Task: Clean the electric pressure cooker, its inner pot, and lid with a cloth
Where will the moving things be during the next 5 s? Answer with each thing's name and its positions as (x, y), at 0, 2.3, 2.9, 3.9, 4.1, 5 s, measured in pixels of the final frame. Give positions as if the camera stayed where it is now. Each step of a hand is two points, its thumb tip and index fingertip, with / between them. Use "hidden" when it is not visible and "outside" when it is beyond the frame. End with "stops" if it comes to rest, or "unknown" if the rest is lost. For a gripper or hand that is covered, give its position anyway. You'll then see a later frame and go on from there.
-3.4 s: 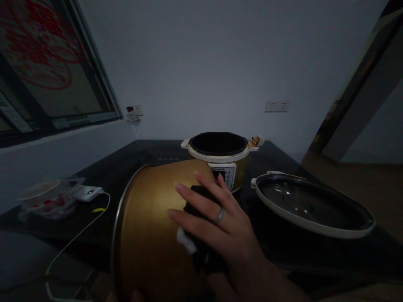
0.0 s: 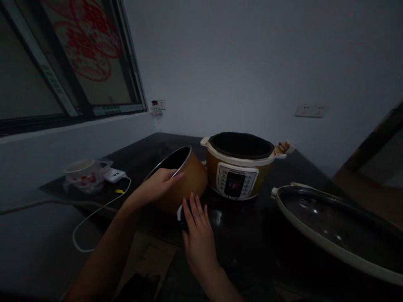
golden inner pot: (176, 179) (165, 176) stops
black and white cloth: (183, 216) (178, 209) (210, 212) (226, 244) (247, 239) (283, 224)
left hand: (186, 174)/(185, 182) (188, 183)/(186, 186) (183, 184)/(182, 185) (234, 257)/(242, 240) (243, 242)/(241, 231) (286, 205)/(291, 203)
right hand: (192, 231)/(183, 199) (177, 218)/(178, 200) (210, 214)/(206, 207) (222, 243)/(213, 240) (258, 247)/(251, 230) outside/(399, 240)

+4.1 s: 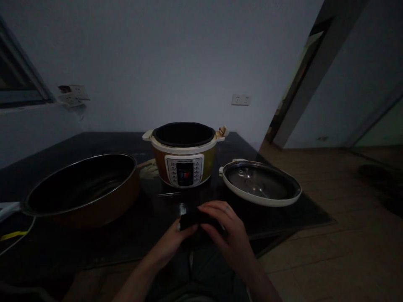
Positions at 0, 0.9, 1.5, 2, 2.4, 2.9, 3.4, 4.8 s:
black and white cloth: (198, 220) (228, 194) (219, 207) (177, 245) (164, 248) (164, 246) (163, 237) (212, 228)
pressure cooker lid: (260, 182) (260, 182) (263, 196) (233, 221) (219, 220) stops
left hand: (198, 224)/(196, 215) (228, 179)/(232, 176) (228, 199)/(222, 189) (191, 242)/(182, 230) (181, 245)/(170, 236) (179, 247)/(171, 237) (175, 237)/(166, 219) (199, 253)/(221, 227)
right hand: (205, 224)/(198, 212) (290, 180)/(286, 180) (298, 205)/(298, 193) (271, 221)/(277, 206) (256, 217)/(261, 201) (255, 218)/(260, 202) stops

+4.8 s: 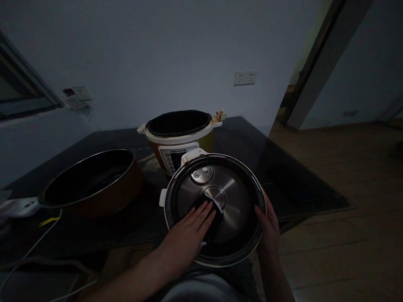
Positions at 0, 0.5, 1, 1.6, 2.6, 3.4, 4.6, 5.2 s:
black and white cloth: (209, 215) (220, 193) (214, 226) (211, 197) (218, 181) (233, 213) (227, 231) (189, 218)
left hand: (196, 238)/(218, 215) (212, 214)/(231, 192) (196, 249)/(222, 225) (204, 216)/(215, 190) (220, 195)/(225, 175) (232, 239)/(248, 217) (225, 261)/(237, 240) (182, 254)/(196, 222)

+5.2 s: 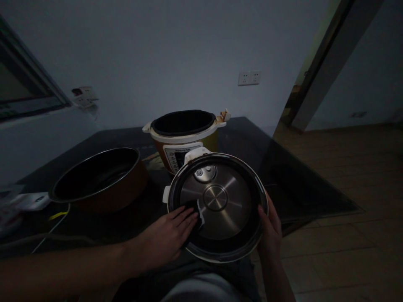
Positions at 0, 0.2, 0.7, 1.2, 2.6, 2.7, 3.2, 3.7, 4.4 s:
black and white cloth: (192, 216) (187, 204) (196, 189) (208, 234) (198, 193) (200, 187) (207, 190) (206, 184) (208, 181)
left hand: (185, 252)/(198, 221) (188, 230)/(192, 203) (199, 206)/(199, 186) (209, 271)/(218, 234) (203, 214)/(202, 189) (205, 205)/(203, 181) (208, 210)/(213, 184) (205, 203)/(210, 177) (212, 198)/(210, 173)
right hand: (259, 206)/(262, 192) (259, 206)/(263, 192) (258, 206)/(263, 192) (259, 206)/(263, 191) (258, 196)/(260, 193) stops

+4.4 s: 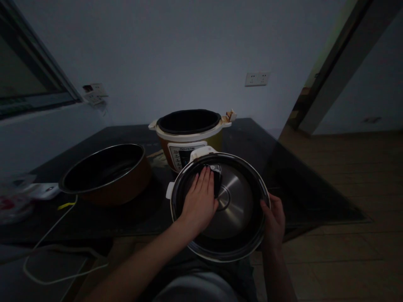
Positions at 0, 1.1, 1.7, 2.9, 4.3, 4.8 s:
black and white cloth: (210, 180) (221, 189) (224, 193) (190, 180) (211, 249) (250, 236)
left hand: (214, 197)/(213, 173) (222, 211)/(228, 188) (220, 209)/(232, 196) (181, 194)/(199, 182) (212, 274)/(219, 255) (252, 253)/(256, 246)

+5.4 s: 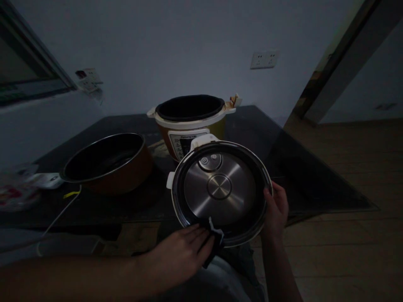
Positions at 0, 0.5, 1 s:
black and white cloth: (209, 237) (181, 191) (194, 150)
left hand: (205, 253)/(215, 239) (178, 205)/(175, 210) (189, 165)/(187, 175)

